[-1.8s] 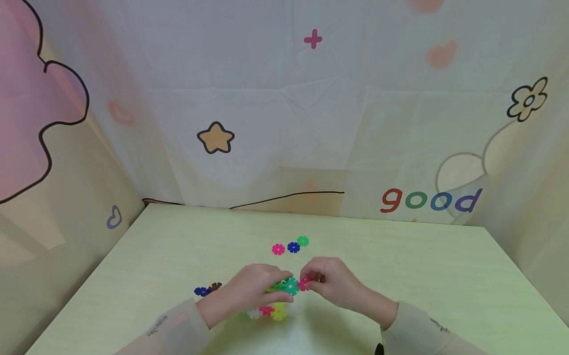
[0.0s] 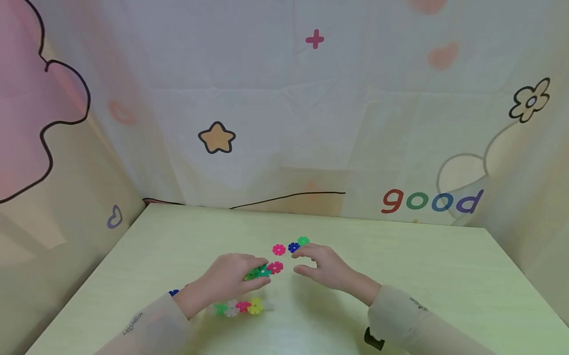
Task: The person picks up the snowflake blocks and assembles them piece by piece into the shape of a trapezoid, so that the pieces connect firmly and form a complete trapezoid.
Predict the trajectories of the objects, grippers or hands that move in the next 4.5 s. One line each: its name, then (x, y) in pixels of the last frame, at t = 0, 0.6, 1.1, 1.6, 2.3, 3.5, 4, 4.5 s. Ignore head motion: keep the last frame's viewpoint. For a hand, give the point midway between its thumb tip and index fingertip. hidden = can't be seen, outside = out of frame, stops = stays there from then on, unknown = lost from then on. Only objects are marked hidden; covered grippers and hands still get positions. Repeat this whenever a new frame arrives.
multicolored snowflake block assembly: (236, 298) (220, 290) (228, 293) (236, 297) (235, 297) (263, 298) (264, 301) (275, 305)
pink snowflake block: (276, 267) (257, 256) (266, 259) (273, 261) (274, 263) (280, 243) (279, 244) (278, 251)
pink snowflake block: (279, 249) (278, 249) (302, 263) (315, 267) (313, 266) (309, 257) (299, 258) (290, 261)
dark blue snowflake block: (293, 247) (292, 248) (315, 260) (325, 262) (325, 262) hidden hidden hidden
light green snowflake block: (304, 241) (302, 242) (324, 253) hidden hidden hidden hidden (336, 256)
left hand: (273, 268) (255, 258) (263, 261) (270, 263) (271, 263) (285, 250) (285, 251) (286, 246)
right hand: (294, 258) (281, 253) (306, 266) (316, 260) (314, 262) (310, 252) (301, 253) (293, 256)

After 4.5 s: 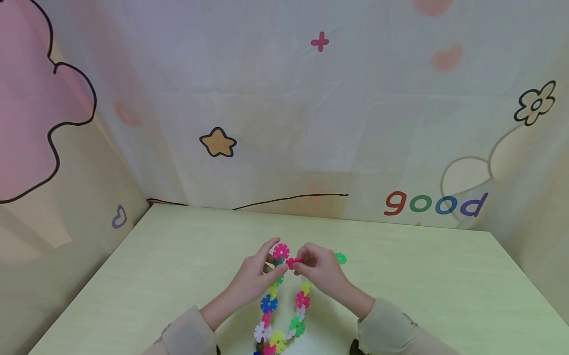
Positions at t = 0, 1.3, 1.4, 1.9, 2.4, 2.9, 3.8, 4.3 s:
multicolored snowflake block assembly: (277, 307) (295, 312) stops
pink snowflake block: (281, 252) (286, 257) (286, 257) (278, 259) (268, 262) (268, 262) (269, 261) (275, 260)
pink snowflake block: (293, 262) (295, 265) (294, 265) (288, 267) (279, 268) (280, 268) (281, 267) (286, 267)
dark blue snowflake block: hidden hidden hidden hidden (330, 263) (330, 264) (335, 269) (312, 274)
left hand: (288, 247) (293, 255) (293, 255) (289, 256) (279, 258) (279, 258) (281, 257) (287, 255)
right hand: (295, 258) (295, 260) (294, 260) (307, 261) (326, 259) (328, 260) (334, 260) (312, 265)

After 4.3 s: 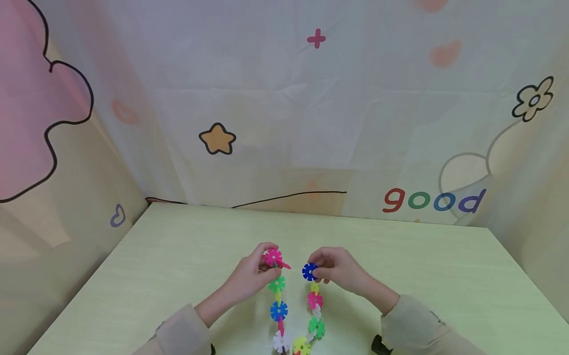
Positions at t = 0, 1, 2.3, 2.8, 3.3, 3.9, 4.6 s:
multicolored snowflake block assembly: (292, 311) (298, 308) (308, 307) (321, 309) (303, 302) (288, 299) (288, 299)
pink snowflake block: (273, 257) (277, 256) (279, 258) (275, 276) (256, 271) (241, 268) (241, 268)
pink snowflake block: (284, 264) (289, 261) (290, 261) (285, 273) (265, 268) (250, 264) (251, 264)
dark blue snowflake block: (310, 271) (302, 264) (301, 262) (297, 272) (278, 269) (263, 265) (263, 265)
left hand: (285, 253) (289, 250) (295, 253) (298, 263) (281, 259) (267, 256) (267, 256)
right hand: (310, 262) (304, 257) (303, 253) (298, 262) (318, 252) (338, 249) (340, 253)

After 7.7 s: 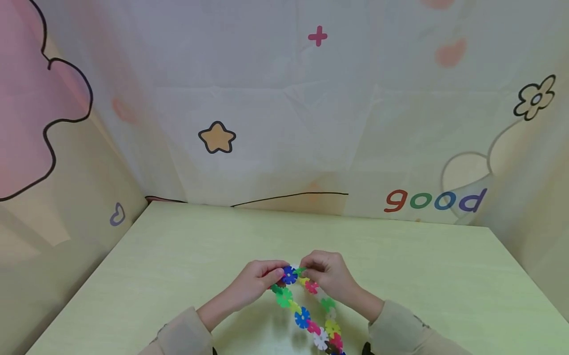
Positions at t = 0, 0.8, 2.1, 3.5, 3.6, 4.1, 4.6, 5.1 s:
dark blue snowflake block: (289, 275) (284, 279) (284, 282) (278, 277) stops

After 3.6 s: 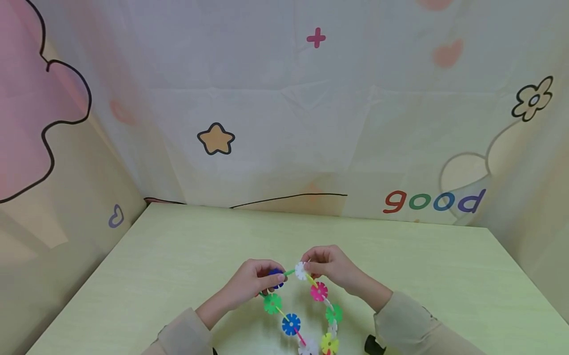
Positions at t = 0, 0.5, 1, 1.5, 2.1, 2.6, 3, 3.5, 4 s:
multicolored snowflake block assembly: (302, 314) (304, 311) (307, 307) (307, 310) (306, 308) (300, 304) (300, 299) (301, 279) (304, 267)
dark blue snowflake block: (276, 279) (278, 277) (280, 276) (280, 278) (278, 277) (270, 275) (268, 272) (268, 265) (276, 260)
light green snowflake block: (290, 272) (292, 270) (293, 269) (295, 272) (292, 271) (284, 269) (280, 265) (276, 257) (280, 251)
left hand: (289, 270) (291, 268) (293, 267) (294, 270) (292, 269) (285, 267) (283, 262) (280, 253) (283, 241)
right hand: (303, 260) (303, 258) (303, 256) (303, 259) (301, 256) (333, 275) (332, 280) (325, 257) (327, 234)

